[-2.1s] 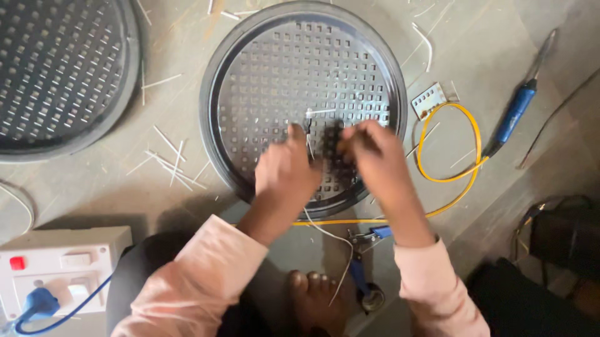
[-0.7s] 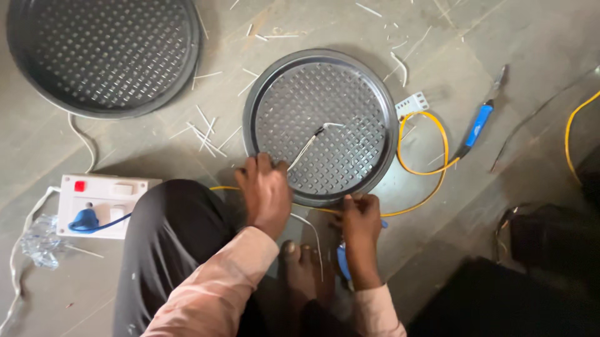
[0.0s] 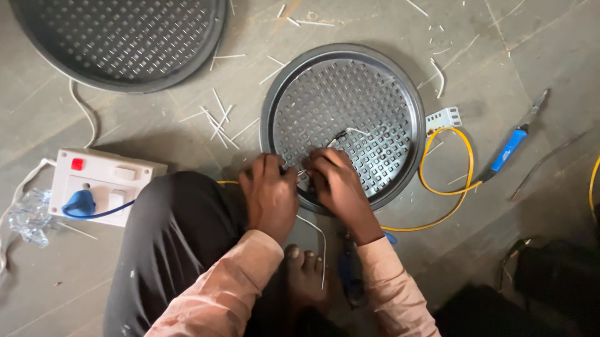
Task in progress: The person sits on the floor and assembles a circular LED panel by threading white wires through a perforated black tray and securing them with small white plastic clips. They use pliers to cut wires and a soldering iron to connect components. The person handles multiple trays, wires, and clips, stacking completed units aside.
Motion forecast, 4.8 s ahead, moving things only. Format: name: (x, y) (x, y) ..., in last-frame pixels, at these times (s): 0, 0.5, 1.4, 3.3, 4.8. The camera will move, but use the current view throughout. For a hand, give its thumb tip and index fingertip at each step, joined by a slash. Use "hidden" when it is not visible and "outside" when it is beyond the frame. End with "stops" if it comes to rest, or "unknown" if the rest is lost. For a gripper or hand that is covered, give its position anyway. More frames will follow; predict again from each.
black perforated round tray: (343, 128) (347, 134) (356, 115) (348, 91) (347, 99)
white wire with LED: (300, 174) (300, 179) (306, 152) (294, 122) (295, 124)
white cable tie: hidden hidden hidden outside (301, 141)
white cable tie: hidden hidden hidden outside (362, 76)
white cable tie tail: (358, 131) (363, 135) (387, 120) (373, 105) (373, 108)
left hand: (292, 185)/(295, 176) (295, 179)/(291, 175) (297, 149)/(277, 125) (278, 114)/(273, 94) (287, 122)/(285, 96)
right hand: (314, 173)/(309, 164) (312, 180)/(311, 171) (331, 155)/(326, 143) outside (324, 164)/(314, 150)

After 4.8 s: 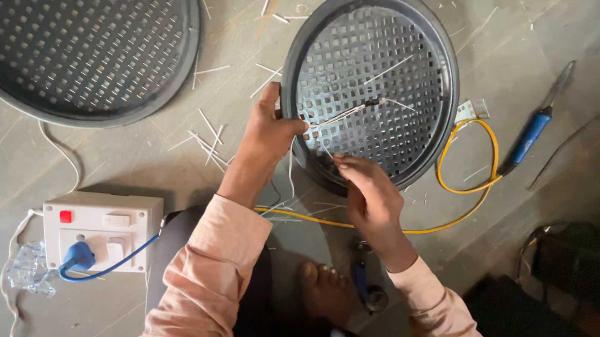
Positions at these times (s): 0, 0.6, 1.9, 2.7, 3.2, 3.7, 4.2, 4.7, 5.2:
white cable tie: (328, 154) (324, 149) (314, 120) (313, 119) (313, 121) (312, 122) (311, 127) (315, 129) (319, 120)
left hand: (304, 126)/(299, 95) (304, 127)/(295, 102) (300, 125)/(292, 99) (302, 127)/(291, 99) (303, 127)/(292, 100) (304, 127)/(292, 100) (306, 125)/(293, 97) (306, 122)/(293, 99) (314, 119)/(291, 96)
right hand: (353, 176)/(346, 165) (344, 173)/(337, 167) (328, 115)/(324, 110) (327, 114)/(322, 108) (325, 117)/(318, 111) (328, 123)/(319, 117) (328, 126)/(317, 115) (340, 125)/(330, 118) (341, 121)/(329, 114)

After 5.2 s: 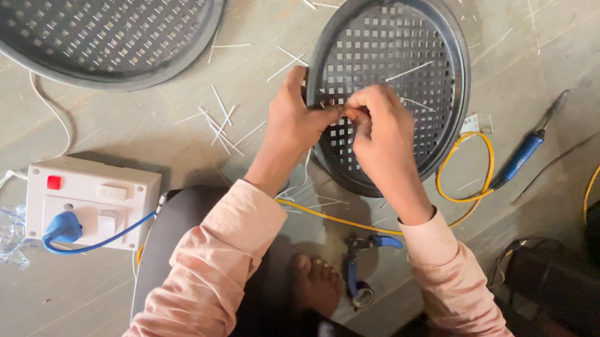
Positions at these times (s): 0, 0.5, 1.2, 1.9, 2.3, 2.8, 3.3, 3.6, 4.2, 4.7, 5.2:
black perforated round tray: (388, 94) (395, 91) (403, 95) (395, 89) (394, 92) (386, 91) (390, 101) (399, 98) (393, 98) (399, 94) (403, 98)
white wire with LED: (323, 112) (331, 109) (337, 109) (342, 109) (334, 109) (330, 109) (334, 113) (339, 98) (329, 117) (334, 117) (340, 119)
white cable tie: (341, 110) (343, 108) (340, 105) (341, 119) (342, 103) (329, 116) (352, 120) (366, 106) (340, 122) (342, 123) (351, 125)
white cable tie: (409, 71) (416, 71) (425, 73) (416, 67) (422, 69) (410, 70) (406, 78) (414, 77) (402, 76) (424, 59) (408, 133)
white cable tie tail: (418, 104) (424, 103) (425, 104) (424, 102) (424, 104) (413, 106) (417, 107) (419, 107) (423, 108) (427, 108) (430, 109)
left hand: (334, 109)/(313, 81) (319, 114)/(328, 94) (326, 110)/(332, 101) (326, 106)/(332, 100) (327, 109)/(329, 101) (320, 102)/(318, 81) (318, 78)/(327, 80) (309, 82)/(328, 85) (307, 91)/(346, 95) (324, 86)/(357, 89) (328, 89)/(365, 94)
right hand: (365, 115)/(356, 106) (364, 101)/(364, 101) (356, 91)/(359, 93) (361, 130)/(365, 131) (361, 75)/(365, 71) (348, 129)/(351, 127) (413, 78)/(418, 64) (425, 78)/(426, 73) (412, 78)/(416, 66) (433, 78)/(436, 46) (435, 158)/(429, 150)

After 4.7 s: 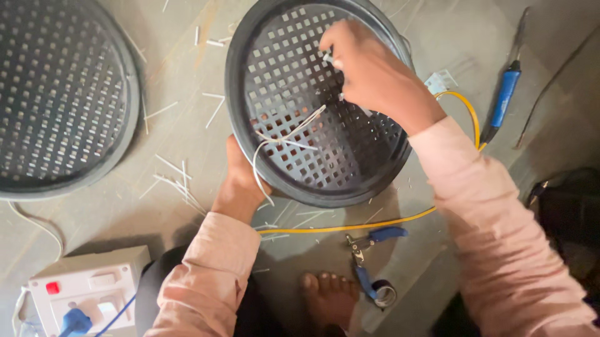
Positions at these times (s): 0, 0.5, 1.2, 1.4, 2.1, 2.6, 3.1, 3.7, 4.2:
white cable tie: (289, 142) (297, 142) (301, 142) (297, 140) hidden hidden hidden hidden hidden
white cable tie: (329, 58) (335, 136) (326, 130) (312, 111) (304, 122) (295, 116) (298, 113) (293, 116) (298, 113)
left hand: (256, 117)/(290, 106) (260, 119)/(298, 108) (263, 119)/(291, 110) (256, 119)/(282, 109) (269, 114)/(282, 93) (290, 103)/(293, 100) (292, 106)/(297, 104) (288, 107)/(294, 103) (288, 115)/(293, 108)
right hand: (348, 70)/(331, 43) (370, 151)/(362, 144) (349, 147)/(341, 142) (342, 134)/(335, 130) (301, 124)/(300, 119) (303, 110)/(304, 105) (306, 113)/(310, 111) (299, 111)/(303, 109) (313, 110)/(308, 108)

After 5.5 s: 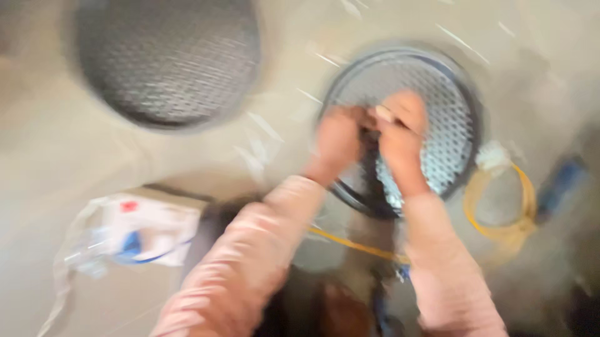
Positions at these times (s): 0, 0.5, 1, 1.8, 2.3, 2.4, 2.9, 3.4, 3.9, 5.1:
blue-handled cutting pliers: (389, 281) hidden hidden (449, 139) (450, 106) (449, 105) (444, 91) (426, 125) (410, 157) hidden
white cable tie: hidden hidden hidden (428, 128) (417, 117) (416, 116) (408, 103) (398, 96) (391, 150) (374, 131)
right hand: (381, 119)/(385, 122) (319, 159)/(319, 154) (331, 170)/(333, 157) (450, 157)/(457, 135) (444, 136)/(439, 117) (442, 136)/(436, 115) (431, 123)/(422, 111) (409, 126)/(408, 117) (380, 162)/(385, 142) (378, 254)/(392, 209)

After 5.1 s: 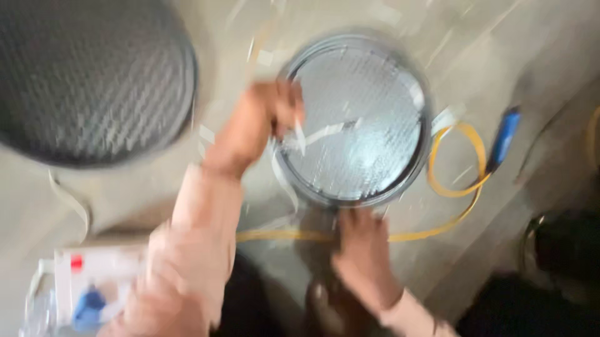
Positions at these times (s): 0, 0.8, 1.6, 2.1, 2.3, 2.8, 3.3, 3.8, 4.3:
black perforated round tray: (353, 120) (353, 120) (353, 120) (353, 120) (353, 120) (353, 120) (353, 120) (340, 101) (381, 28)
white wire with LED: (298, 142) (298, 142) (298, 142) (298, 142) (298, 142) (280, 137) (295, 162) (302, 149) (332, 72)
blue-handled cutting pliers: hidden (370, 238) (393, 233) (390, 232) (400, 228) (408, 221) (411, 222) (422, 220) (422, 205)
white cable tie: (297, 136) (297, 136) (297, 136) (297, 136) (297, 136) (297, 136) (297, 136) (286, 126) hidden
right hand: (338, 253)/(341, 206) (368, 259)/(373, 231) (385, 242)/(391, 217) (387, 241)/(388, 219) (392, 239)/(395, 216) (400, 226)/(409, 212) (393, 231)/(402, 216) (399, 225)/(411, 211) (401, 206)/(415, 199)

